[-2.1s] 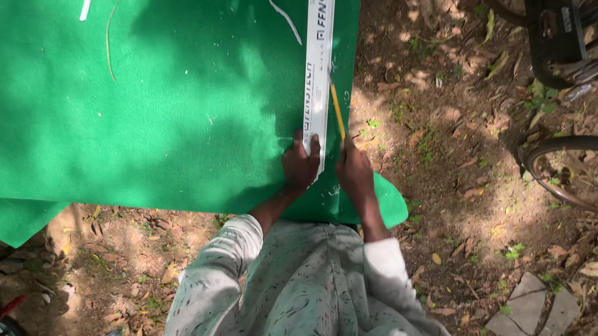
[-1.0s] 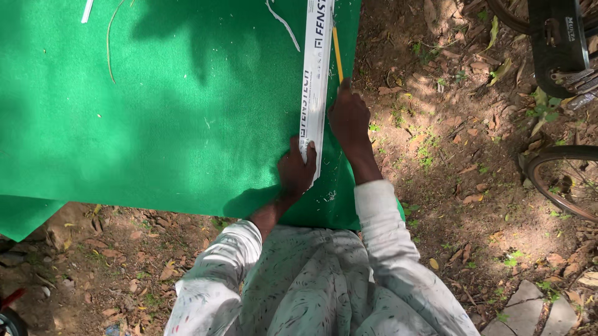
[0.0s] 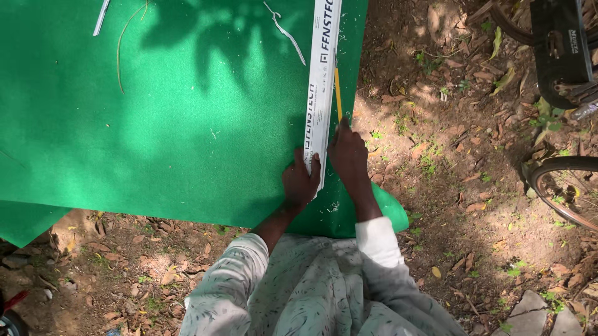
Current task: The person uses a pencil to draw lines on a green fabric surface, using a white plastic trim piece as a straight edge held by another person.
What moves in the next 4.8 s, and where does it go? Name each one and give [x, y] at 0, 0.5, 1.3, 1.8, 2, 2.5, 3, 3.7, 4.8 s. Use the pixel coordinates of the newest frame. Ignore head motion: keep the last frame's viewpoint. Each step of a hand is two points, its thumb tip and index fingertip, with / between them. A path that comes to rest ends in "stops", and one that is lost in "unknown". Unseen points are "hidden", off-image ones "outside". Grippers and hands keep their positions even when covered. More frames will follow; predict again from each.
screwdriver with yellow shaft and green handle: [339, 103] [336, 68] [335, 85] [337, 158] [333, 231] [321, 211] [314, 223] [318, 206] [313, 218]
long white FENSTECH plastic trim piece: [320, 89] [317, 90] [317, 93] [317, 86] [318, 94] [318, 110] [317, 119] [318, 129] [318, 130]
left hand: [316, 157]/[306, 148] [315, 159]/[306, 149] [315, 161]/[304, 151] [306, 149]/[304, 145] [305, 148]/[307, 144] [307, 142]/[310, 140] [309, 141]/[310, 140] [316, 141]/[314, 138] [315, 139]/[314, 136]
right hand: [336, 136]/[346, 118] [335, 100]/[333, 102] [331, 113]/[336, 104] [340, 194]/[346, 170] [334, 260]/[339, 239] [317, 231]/[322, 218] [308, 242]/[315, 224] [317, 218]/[312, 206] [312, 228]/[306, 216]

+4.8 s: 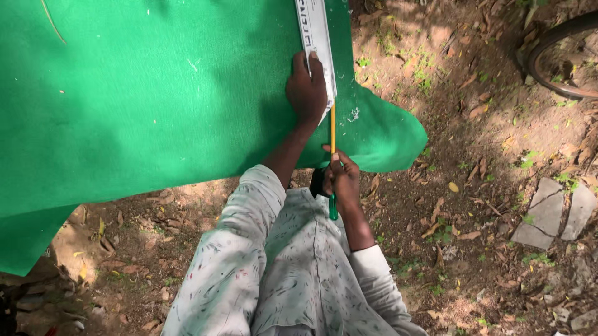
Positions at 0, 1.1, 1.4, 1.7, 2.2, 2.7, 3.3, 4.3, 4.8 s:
screwdriver with yellow shaft and green handle: [333, 145] [337, 147] [333, 132] [333, 145] [334, 141] [336, 126] [338, 151] [330, 143] [334, 140]
right hand: [334, 154]/[324, 146] [343, 157]/[330, 159] [338, 141]/[325, 143] [336, 157]/[324, 153] [334, 154]/[325, 149] [337, 138]/[328, 135] [343, 163]/[334, 162] [333, 152]/[323, 158] [337, 147]/[326, 155]

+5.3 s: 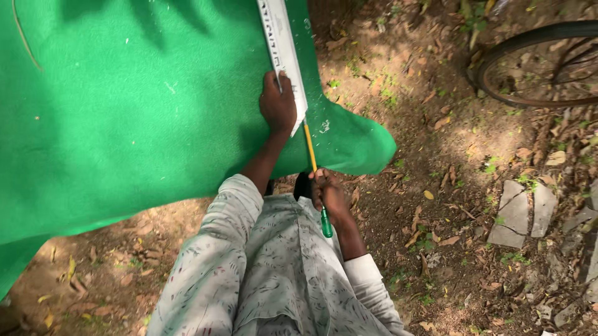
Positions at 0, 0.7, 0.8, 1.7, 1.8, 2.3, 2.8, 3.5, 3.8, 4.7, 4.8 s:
screwdriver with yellow shaft and green handle: [313, 162] [312, 155] [311, 140] [314, 153] [313, 159] [310, 141] [308, 135] [307, 126] [305, 117] [312, 138] [308, 139]
long white FENSTECH plastic trim piece: [282, 51] [281, 42] [281, 44] [285, 54] [284, 51] [285, 54] [282, 47] [280, 49] [279, 45] [277, 35] [276, 35]
right hand: [320, 171]/[311, 177] [318, 160]/[304, 164] [316, 146]/[303, 150] [318, 162]/[308, 163] [317, 167]/[307, 169] [315, 148]/[304, 154] [314, 140]/[303, 148] [312, 131]/[303, 139] [310, 123]/[302, 132] [318, 166]/[317, 150] [311, 170]/[311, 154]

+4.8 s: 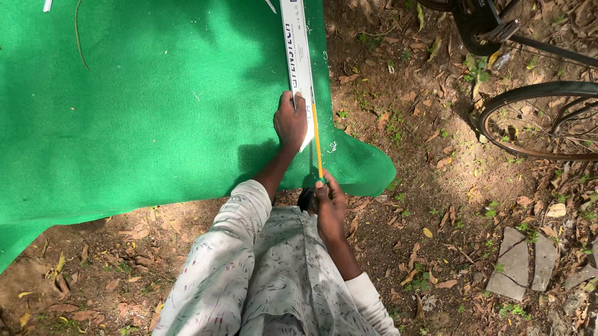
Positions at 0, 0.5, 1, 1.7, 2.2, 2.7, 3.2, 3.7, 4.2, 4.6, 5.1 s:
screwdriver with yellow shaft and green handle: [319, 155] [323, 152] [319, 152] [322, 153] [320, 148] [319, 139] [319, 149] [319, 128] [319, 92] [316, 93] [314, 67]
long white FENSTECH plastic trim piece: [299, 59] [301, 60] [301, 63] [302, 63] [301, 65] [303, 68] [300, 61] [301, 61] [300, 55] [294, 27] [296, 23]
left hand: [299, 95]/[296, 97] [300, 95]/[297, 98] [301, 95]/[298, 97] [302, 96]/[298, 99] [303, 96]/[299, 98] [302, 97]/[299, 100] [303, 95]/[298, 97] [302, 98]/[299, 101] [302, 104]/[299, 105] [308, 104]/[290, 100] [315, 102]/[297, 76]
right hand: [319, 184]/[320, 170] [321, 176]/[325, 162] [320, 180]/[321, 167] [325, 183]/[324, 168] [321, 175]/[321, 163] [321, 166]/[321, 154] [321, 176]/[319, 165] [324, 154]/[322, 143] [326, 121]/[323, 109] [321, 124]/[319, 109] [320, 96]/[316, 82]

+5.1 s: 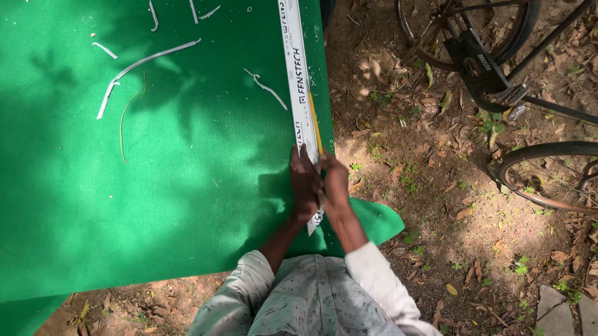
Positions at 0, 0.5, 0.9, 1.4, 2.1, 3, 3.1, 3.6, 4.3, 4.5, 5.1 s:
screwdriver with yellow shaft and green handle: [318, 136] [317, 87] [330, 162] [321, 115] [313, 139] [308, 138] [310, 133] [349, 134] [341, 243] [346, 259] [340, 267]
long white FENSTECH plastic trim piece: [300, 103] [303, 105] [304, 105] [303, 107] [301, 114] [301, 114] [303, 112] [305, 116] [305, 127] [305, 133] [304, 143]
left hand: [320, 166]/[302, 146] [322, 168]/[304, 146] [323, 167]/[303, 145] [315, 164]/[301, 145] [304, 177]/[296, 155] [308, 173]/[299, 157] [310, 172]/[297, 157] [323, 173]/[296, 153] [301, 156]/[297, 142] [302, 155]/[296, 141] [311, 162]/[294, 141]
right hand: [323, 162]/[320, 149] [322, 108]/[320, 97] [340, 193]/[338, 176] [327, 137]/[326, 124] [317, 163]/[312, 150] [311, 157]/[304, 148] [310, 157]/[304, 148] [345, 166]/[347, 159] [349, 275]/[351, 259] [351, 292]/[356, 280] [346, 303]/[348, 288]

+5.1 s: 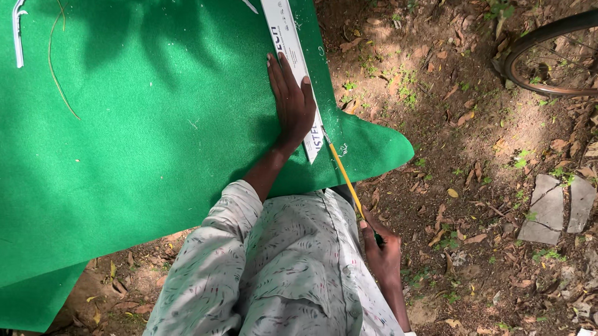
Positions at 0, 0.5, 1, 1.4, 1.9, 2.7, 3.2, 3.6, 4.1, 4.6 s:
screwdriver with yellow shaft and green handle: [352, 192] [351, 193] [358, 193] [368, 187] [364, 176] [368, 184] [370, 197] [368, 201] [391, 197] [357, 178]
right hand: [363, 226]/[363, 211] [362, 224]/[362, 211] [371, 224]/[370, 209] [389, 210]/[381, 200] [385, 197]/[376, 186] [387, 202]/[379, 194] [392, 217]/[383, 210] [387, 227]/[382, 215] [406, 223]/[404, 213] [373, 216]/[375, 200]

